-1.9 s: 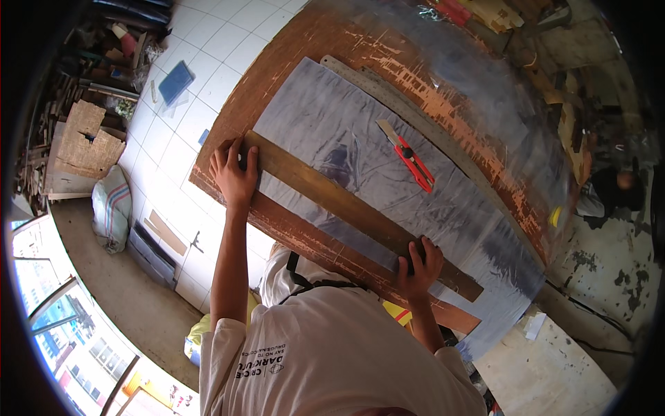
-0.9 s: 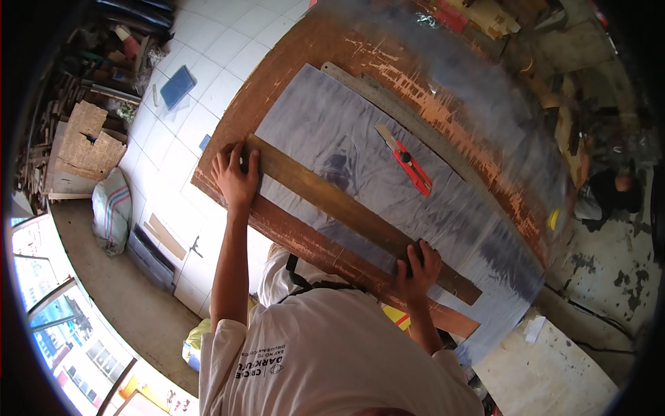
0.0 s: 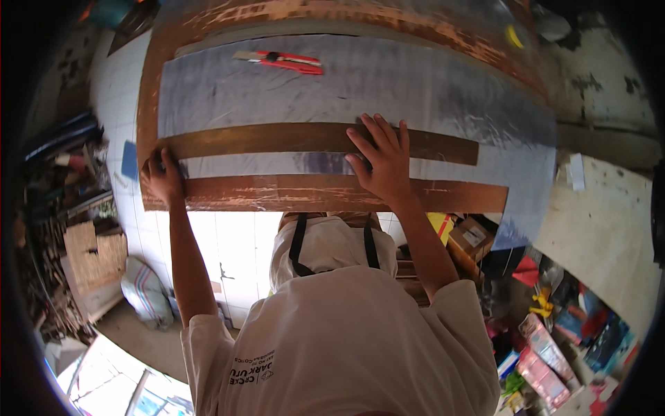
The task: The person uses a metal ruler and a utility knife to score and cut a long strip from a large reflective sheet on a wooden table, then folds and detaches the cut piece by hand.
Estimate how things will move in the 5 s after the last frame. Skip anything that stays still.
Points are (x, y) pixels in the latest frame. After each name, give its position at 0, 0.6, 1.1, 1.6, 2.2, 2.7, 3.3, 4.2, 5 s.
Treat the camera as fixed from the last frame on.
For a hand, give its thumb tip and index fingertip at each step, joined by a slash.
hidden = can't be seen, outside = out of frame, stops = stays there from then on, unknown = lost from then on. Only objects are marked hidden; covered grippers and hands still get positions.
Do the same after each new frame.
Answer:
long brownish metal ruler: (310, 137) (326, 145) (302, 145) (298, 138) (307, 117) stops
left hand: (166, 148)/(156, 148) (167, 146)/(157, 146) (179, 153)/(156, 158) (152, 191)/(152, 177) (218, 250)/(205, 215) (231, 303)/(212, 276) (277, 271)/(269, 256) (239, 206)/(241, 200) (267, 257)/(276, 262)
right hand: (359, 155)/(359, 133) (450, 160)/(476, 152) (383, 155)/(383, 125) (360, 163)/(340, 140) (309, 230)/(292, 210) (306, 256)/(304, 250) (307, 259)/(298, 250) (257, 219)/(251, 219) (218, 231)/(195, 221)

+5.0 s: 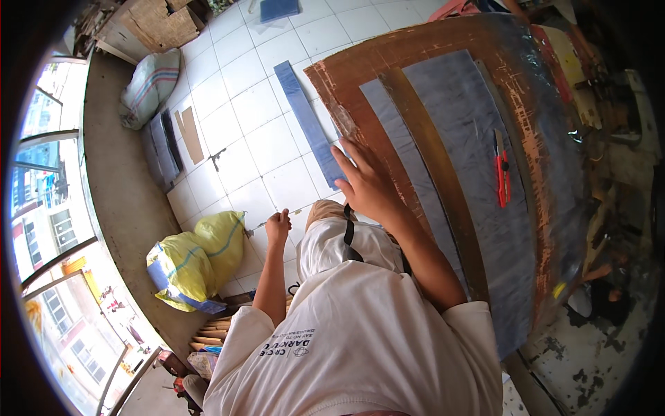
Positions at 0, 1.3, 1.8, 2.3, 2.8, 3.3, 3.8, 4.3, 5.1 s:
left hand: (291, 209)/(290, 219) (345, 107)/(324, 99) (345, 94)/(330, 96) (336, 84)/(329, 89) (304, 56)/(296, 62) (336, 106)/(338, 82) (305, 84)/(296, 62) (328, 124)/(329, 96) (315, 136)/(328, 146)
right hand: (341, 177)/(340, 148) (399, 234)/(396, 224) (400, 232)/(397, 224) (400, 231)/(398, 223) (401, 232)/(397, 224) (402, 232)/(398, 225) (401, 232)/(397, 224) (401, 232)/(398, 224) (408, 236)/(407, 229)

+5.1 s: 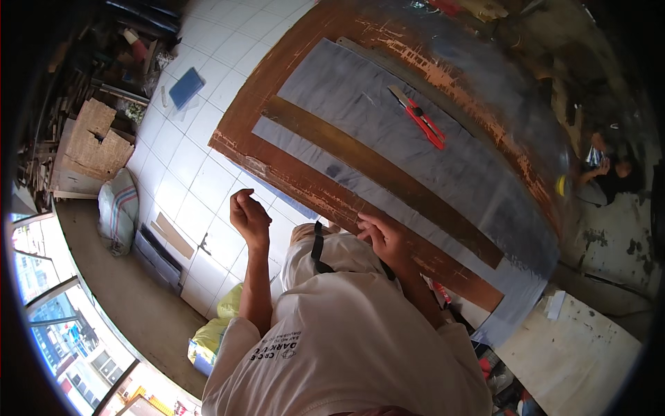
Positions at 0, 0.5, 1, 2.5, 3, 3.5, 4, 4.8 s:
long brownish metal ruler: (381, 172) (381, 172) (381, 172) (368, 175) (369, 171) (371, 169) (374, 172) (387, 189)
left hand: (239, 193)/(255, 195) (310, 185)/(360, 181) (409, 267)/(431, 240) (294, 126)/(277, 112) (299, 128)/(280, 114) (301, 126)/(282, 111) (298, 124)/(279, 110) (283, 115)/(267, 102)
right hand: (364, 229)/(359, 224) (303, 269)/(285, 239) (389, 228)/(372, 205) (394, 202)/(396, 182) (397, 203)/(400, 185) (397, 201)/(401, 184) (393, 198)/(399, 182) (419, 221)/(431, 202)

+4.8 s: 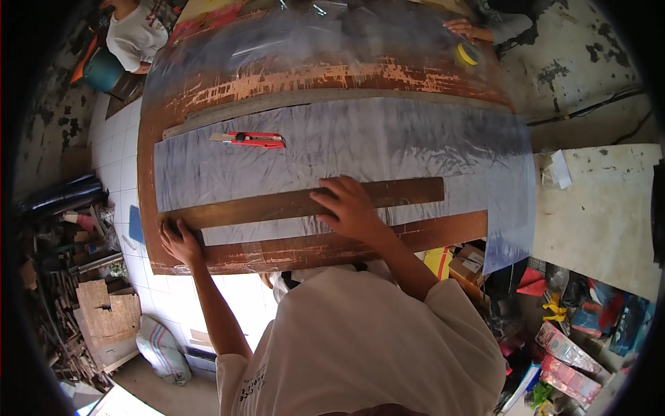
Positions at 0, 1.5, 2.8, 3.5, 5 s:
long brownish metal ruler: (296, 204) (247, 218) (242, 215) (248, 212) (249, 210)

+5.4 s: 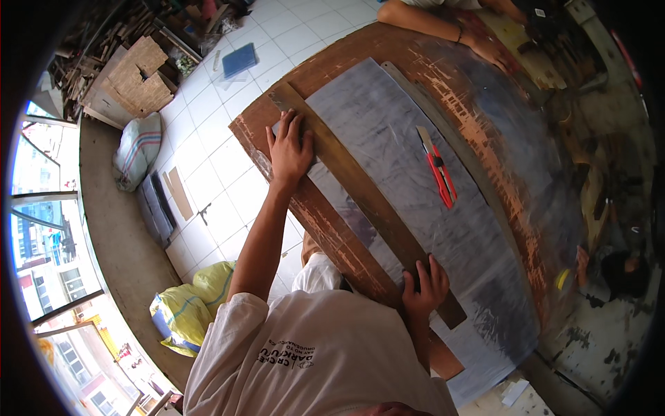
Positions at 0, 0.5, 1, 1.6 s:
long brownish metal ruler: (368, 196) (369, 203) stops

